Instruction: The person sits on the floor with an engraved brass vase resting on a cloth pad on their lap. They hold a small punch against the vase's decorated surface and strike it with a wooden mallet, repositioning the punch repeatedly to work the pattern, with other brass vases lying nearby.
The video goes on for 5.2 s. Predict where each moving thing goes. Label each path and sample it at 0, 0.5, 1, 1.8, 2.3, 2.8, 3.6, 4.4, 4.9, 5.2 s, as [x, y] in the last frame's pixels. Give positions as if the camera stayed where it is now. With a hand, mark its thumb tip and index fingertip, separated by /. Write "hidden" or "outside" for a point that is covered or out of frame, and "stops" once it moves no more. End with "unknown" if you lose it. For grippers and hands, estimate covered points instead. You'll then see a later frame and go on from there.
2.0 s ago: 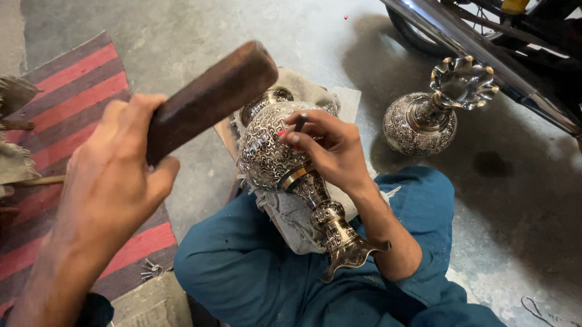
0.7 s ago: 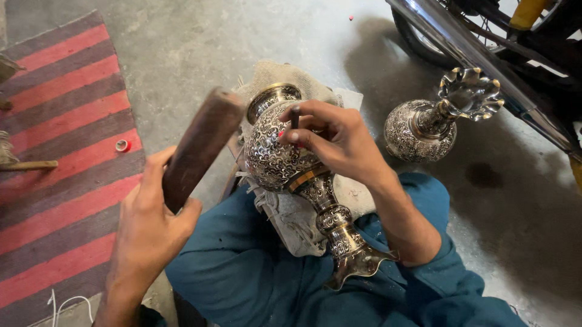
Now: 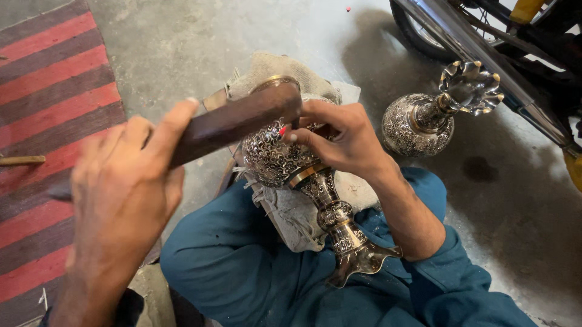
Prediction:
dark wooden mallet stick: [191, 139] [190, 109] [181, 96] [160, 98] [174, 92] [155, 99] [155, 138] [244, 226] [243, 244] [243, 244]
small metal punch with red tape: [292, 125] [290, 118] [285, 114] [278, 108] [270, 106] [268, 104] [332, 68] [359, 167] [355, 167] [352, 168]
engraved brass vase: [302, 166] [302, 166] [302, 166] [302, 166] [302, 166] [302, 166] [302, 166] [302, 166] [288, 149] [289, 147]
left hand: [185, 167]/[181, 91] [174, 149]/[171, 77] [171, 139]/[160, 68] [158, 141]/[130, 83] [164, 135]/[157, 56] [152, 125]/[154, 60] [166, 179]/[138, 139] [265, 219]/[256, 196] [371, 243]/[361, 227] [359, 238]/[352, 230]
right hand: [291, 134]/[287, 115] [287, 128]/[282, 117] [285, 125]/[278, 110] [276, 120]/[270, 100] [272, 116]/[265, 98] [267, 115]/[259, 96] [328, 72]/[325, 61] [360, 170]/[357, 160] [357, 168]/[350, 160] [359, 170]/[349, 160]

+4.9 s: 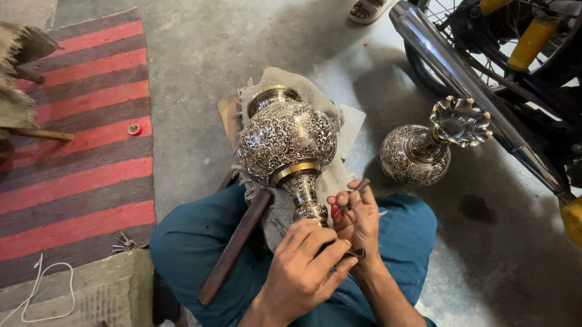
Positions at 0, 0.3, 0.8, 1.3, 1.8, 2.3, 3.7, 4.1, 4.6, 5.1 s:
dark wooden mallet stick: [236, 245] [236, 245] [236, 245] [236, 245] [259, 226] [249, 200] [255, 128] [255, 127] [249, 124] [248, 116]
small metal punch with red tape: [354, 193] [351, 192] [360, 191] [365, 176] [321, 121] [310, 121] hidden hidden [313, 107] [312, 99]
engraved brass vase: [294, 164] [295, 162] [297, 160] [315, 132] stops
left hand: [354, 259]/[347, 242] [344, 253]/[339, 244] [335, 249]/[333, 242] [321, 256]/[324, 239] [263, 242]/[249, 224] [266, 228]/[233, 191] [239, 135]/[247, 91] [236, 138]/[244, 91] [216, 135]/[229, 92] [239, 154]/[226, 98]
right hand: [356, 194]/[351, 185] [357, 195]/[350, 185] [366, 199]/[356, 186] [366, 181]/[362, 170] [319, 134]/[312, 119] [309, 129]/[304, 118] [312, 118]/[310, 111] [313, 116]/[311, 107] [314, 113]/[314, 104] [312, 111]/[308, 94]

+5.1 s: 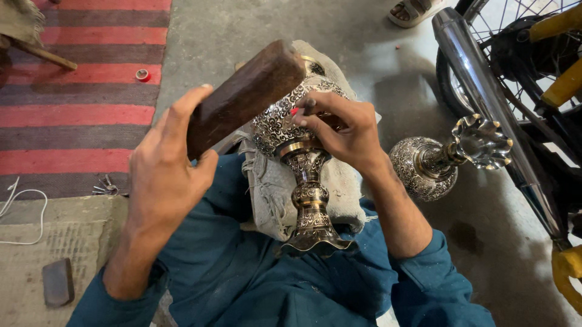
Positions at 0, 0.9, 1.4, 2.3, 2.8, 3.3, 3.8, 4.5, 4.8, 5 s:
dark wooden mallet stick: [223, 114] [228, 99] [210, 107] [210, 119] [226, 111] [217, 112] [210, 107] [215, 111] [190, 127] [204, 171]
small metal punch with red tape: [304, 107] [303, 104] [299, 102] [293, 97] [289, 109] [288, 108] [288, 107] [287, 107] [326, 83] [381, 110]
left hand: [210, 149]/[203, 88] [196, 123]/[209, 70] [192, 121]/[200, 65] [212, 167]/[188, 110] [200, 151]/[196, 84] [190, 137]/[192, 78] [183, 132]/[186, 78] [186, 139]/[182, 79] [191, 164]/[172, 120] [204, 206]/[189, 173]
right hand: [301, 119]/[301, 101] [302, 116]/[302, 104] [299, 114]/[296, 101] [291, 112]/[284, 94] [295, 117]/[289, 103] [292, 117]/[285, 99] [291, 118]/[286, 105] [289, 118]/[278, 96] [322, 91]/[321, 76] [379, 114]/[380, 106]

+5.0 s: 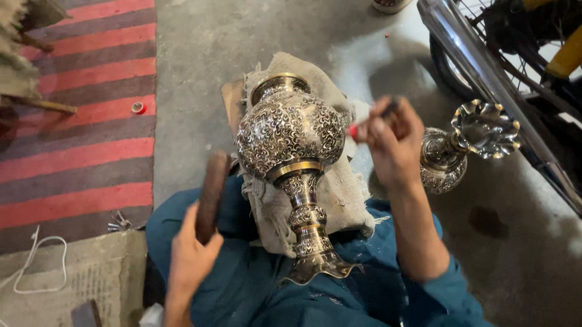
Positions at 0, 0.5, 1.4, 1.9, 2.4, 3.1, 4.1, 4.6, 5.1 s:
dark wooden mallet stick: [210, 204] [246, 210] [271, 251] [271, 251] [213, 237] [182, 252] [207, 242] [263, 226] [275, 191]
small metal punch with red tape: [377, 116] [375, 234] [362, 271] [426, 240] [461, 244] [399, 182] [306, 127] [297, 134] [298, 139]
engraved brass vase: [293, 163] [293, 163] [309, 175] stops
left hand: [217, 232]/[198, 201] [245, 221]/[232, 192] [300, 283]/[302, 255] [259, 269]/[251, 224] [217, 246]/[200, 224] [201, 241]/[179, 235] [217, 247]/[197, 235] [237, 240]/[209, 211] [233, 202]/[212, 151]
right hand: [375, 121]/[376, 112] [364, 227]/[368, 232] [352, 274]/[350, 268] [421, 222]/[417, 227] [437, 219]/[445, 239] [404, 198]/[398, 188] [307, 147]/[300, 137] [303, 150]/[289, 131] [303, 153]/[290, 140]

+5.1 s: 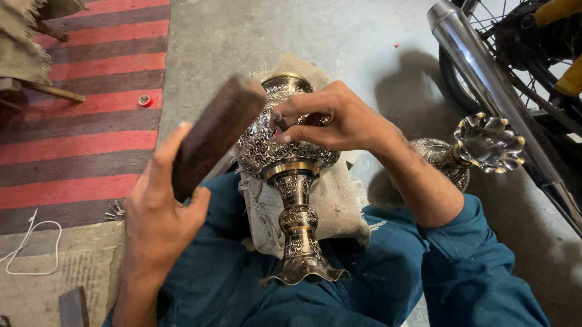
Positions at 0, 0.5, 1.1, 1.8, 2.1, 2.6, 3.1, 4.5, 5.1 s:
dark wooden mallet stick: [207, 147] [205, 147] [200, 152] [190, 157] [190, 152] [176, 136] [206, 146] [212, 140] [217, 132]
small metal punch with red tape: [280, 124] [281, 128] [286, 129] [286, 125] [287, 122] [288, 128] [292, 123] stops
left hand: [204, 185]/[179, 124] [189, 171]/[175, 109] [187, 163]/[181, 107] [184, 170]/[181, 113] [197, 177]/[171, 124] [197, 169]/[159, 115] [202, 174]/[179, 115] [192, 146]/[200, 86] [192, 146]/[200, 88]
right hand: [284, 140]/[271, 124] [285, 140]/[274, 126] [289, 142]/[280, 135] [291, 141]/[277, 127] [289, 139]/[274, 112] [290, 143]/[280, 125] [291, 137]/[285, 122] [289, 136]/[287, 118] [291, 135]/[284, 117]

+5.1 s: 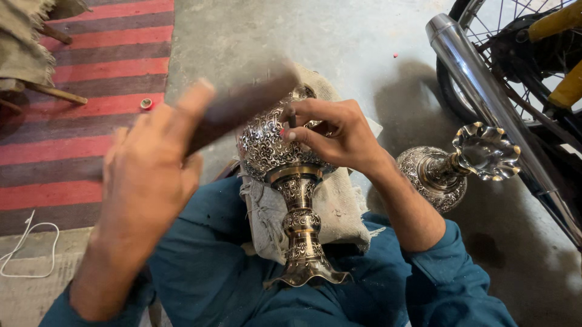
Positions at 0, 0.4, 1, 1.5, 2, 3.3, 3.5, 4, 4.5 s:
dark wooden mallet stick: [216, 120] [211, 109] [207, 121] [202, 128] [204, 133] [193, 150] [191, 154] [229, 149] [197, 135]
small metal punch with red tape: [291, 121] [289, 122] [287, 123] [288, 126] [287, 128] [285, 130] [284, 134] stops
left hand: [190, 140]/[200, 82] [191, 152]/[200, 83] [186, 143]/[187, 79] [191, 147]/[196, 89] [190, 157]/[193, 96] [205, 184]/[183, 153] [213, 189]/[185, 151] [208, 182]/[197, 121] [202, 168]/[180, 104]
right hand: [289, 133]/[281, 115] [289, 135]/[281, 117] [285, 139]/[275, 125] [285, 142]/[285, 138] [286, 143]/[282, 138] [288, 145]/[273, 122] [285, 151]/[275, 126] [289, 155]/[279, 145] [288, 152]/[277, 137]

